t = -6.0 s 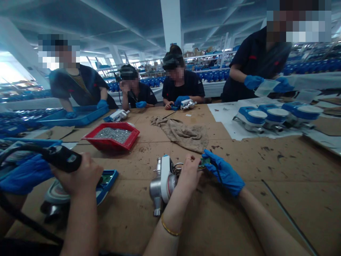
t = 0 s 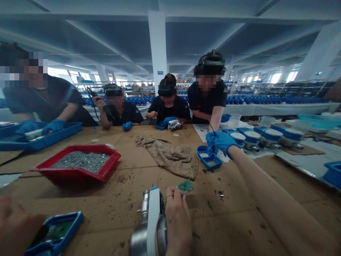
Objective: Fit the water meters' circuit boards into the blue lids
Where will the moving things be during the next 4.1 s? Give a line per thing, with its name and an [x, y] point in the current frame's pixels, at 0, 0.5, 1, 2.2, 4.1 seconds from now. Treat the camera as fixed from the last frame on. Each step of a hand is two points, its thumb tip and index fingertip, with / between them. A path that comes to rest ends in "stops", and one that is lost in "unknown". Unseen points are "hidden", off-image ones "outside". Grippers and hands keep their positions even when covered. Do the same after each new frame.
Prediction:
green circuit board with wires: [185, 186] [185, 185] [192, 187] [203, 211] [205, 208]
blue meter lid: [209, 158] [218, 166] hidden [212, 230] [213, 228]
thin black rod tool: [214, 133] [214, 160] hidden [229, 214] [266, 188]
left hand: [179, 196]/[184, 196] [179, 196]/[185, 195] [183, 197]/[188, 196] [198, 226]/[204, 221] [193, 210]/[196, 213]
right hand: [203, 138]/[206, 136] [194, 161]/[198, 160] unknown

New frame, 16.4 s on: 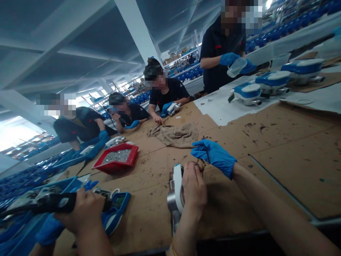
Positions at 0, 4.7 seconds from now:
right hand: [193, 153]/[193, 145] [212, 132]/[208, 134]

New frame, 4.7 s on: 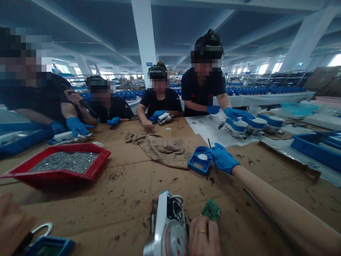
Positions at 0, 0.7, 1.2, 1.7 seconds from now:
thin black rod tool: [213, 154] [237, 195] [249, 240] [220, 205]
blue meter lid: [201, 160] [214, 178] [220, 223] [222, 228]
right hand: [211, 156]/[205, 157] [223, 191]/[215, 179] [239, 249]/[224, 225] [214, 216]/[218, 221]

